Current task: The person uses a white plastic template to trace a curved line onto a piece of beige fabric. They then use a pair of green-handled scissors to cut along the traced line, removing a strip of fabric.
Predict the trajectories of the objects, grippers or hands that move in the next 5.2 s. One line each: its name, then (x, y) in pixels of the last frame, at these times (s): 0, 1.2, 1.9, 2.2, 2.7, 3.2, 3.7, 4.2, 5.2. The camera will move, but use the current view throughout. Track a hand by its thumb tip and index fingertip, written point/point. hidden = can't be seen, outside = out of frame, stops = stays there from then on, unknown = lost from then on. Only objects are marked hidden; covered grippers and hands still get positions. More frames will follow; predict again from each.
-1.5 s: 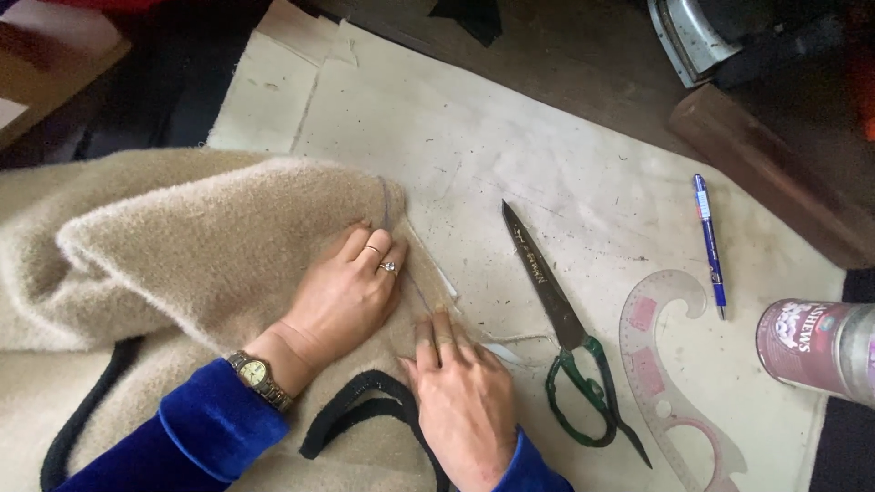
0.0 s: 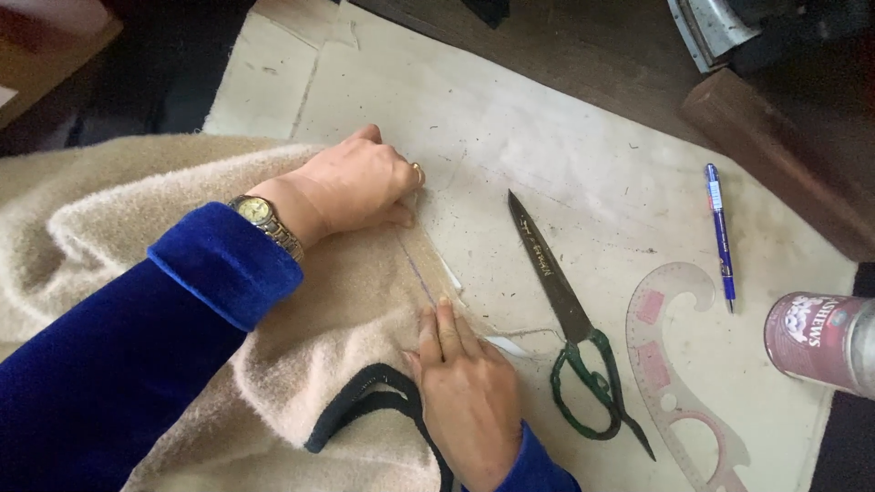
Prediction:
left hand: (403, 222)/(391, 196) (419, 287)/(413, 244) (416, 290)/(413, 257) (415, 285)/(413, 252) (409, 283)/(417, 237) (416, 282)/(410, 247) (411, 268)/(413, 257) (405, 294)/(399, 292) (433, 295)/(413, 272)

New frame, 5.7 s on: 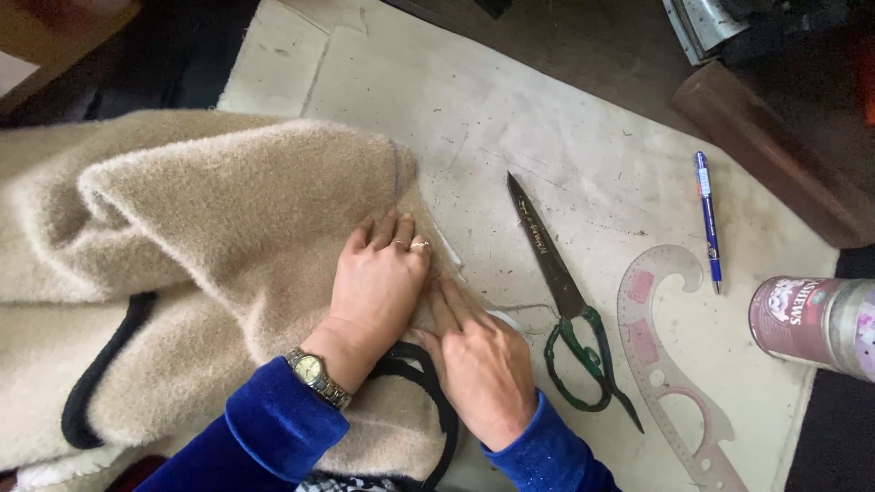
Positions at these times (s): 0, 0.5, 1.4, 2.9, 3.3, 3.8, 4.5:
right hand: (414, 332)/(431, 280) (455, 326)/(455, 307) (469, 325)/(437, 288) (559, 294)/(546, 270) (582, 315)/(578, 291) (571, 334)/(582, 295) (569, 330)/(581, 291)

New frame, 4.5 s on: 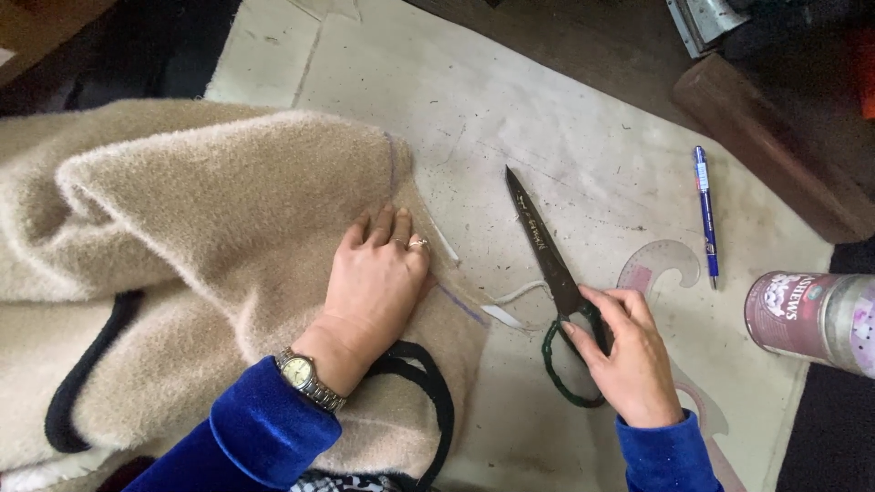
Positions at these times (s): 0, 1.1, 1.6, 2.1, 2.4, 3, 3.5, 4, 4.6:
green-handled scissors: (566, 295) (566, 295) (566, 295) (566, 295) (566, 295) (566, 295) (569, 296) (584, 292) (582, 289)
right hand: (569, 327)/(581, 288) (567, 327)/(580, 292) (569, 327)/(581, 293) (567, 327)/(580, 295) (567, 327)/(581, 295) (571, 318)/(581, 289) (545, 280)/(562, 250) (575, 264)/(586, 240) (594, 320)/(604, 297)

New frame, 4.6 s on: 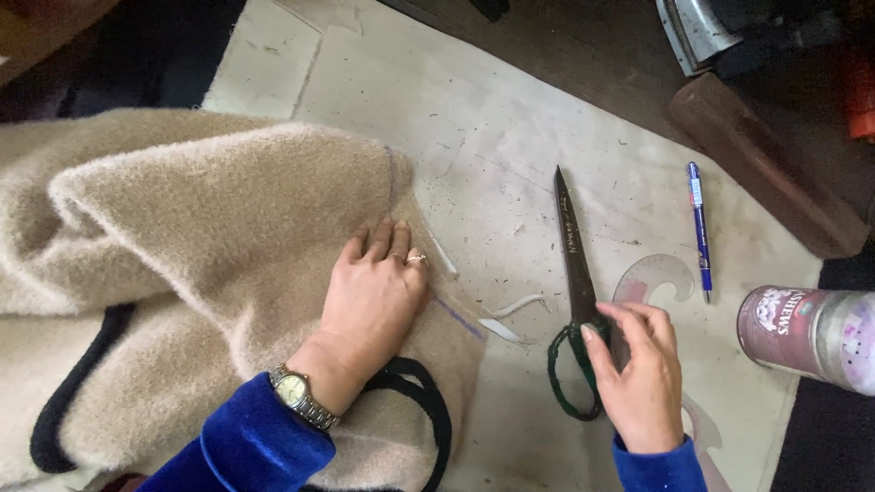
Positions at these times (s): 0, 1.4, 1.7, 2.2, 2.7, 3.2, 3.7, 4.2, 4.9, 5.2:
left hand: (423, 279)/(411, 258) (415, 270)/(410, 260) (413, 269)/(410, 257) (413, 271)/(410, 260) (412, 272)/(411, 261) (414, 273)/(412, 258) (417, 273)/(411, 255) (419, 273)/(412, 257) (421, 272)/(414, 236) (418, 271)/(414, 235)
right hand: (588, 331)/(598, 308) (400, 387)/(400, 379) (395, 387)/(397, 378) (402, 393)/(407, 376) (441, 331)/(427, 299) stops

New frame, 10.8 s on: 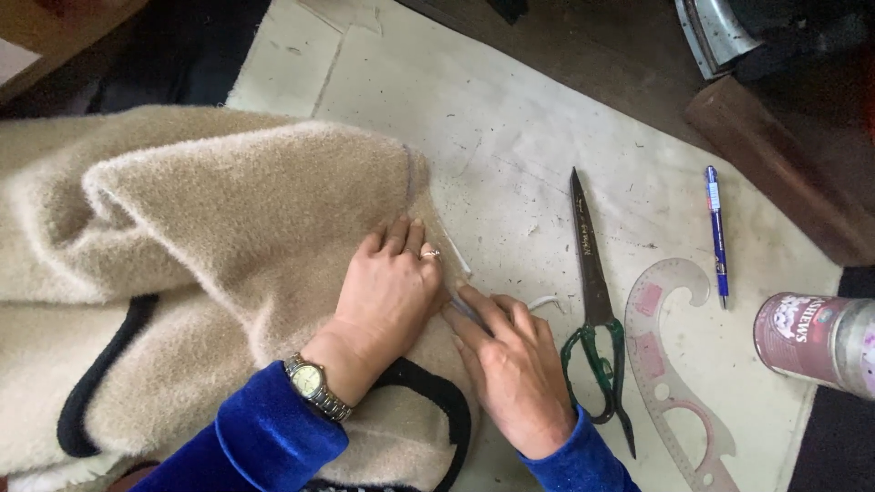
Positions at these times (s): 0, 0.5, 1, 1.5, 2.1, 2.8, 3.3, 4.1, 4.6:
green-handled scissors: (596, 305) (596, 305) (596, 305) (596, 305) (600, 310) (636, 395) (606, 420) (586, 393) (577, 397)
right hand: (458, 346)/(439, 307) (501, 331)/(493, 312) (541, 338)/(537, 327) (581, 370)/(609, 318) (593, 372)/(613, 304) (609, 431)/(613, 423) (638, 469)/(618, 456) (611, 438)/(588, 417) (590, 439)/(591, 432)

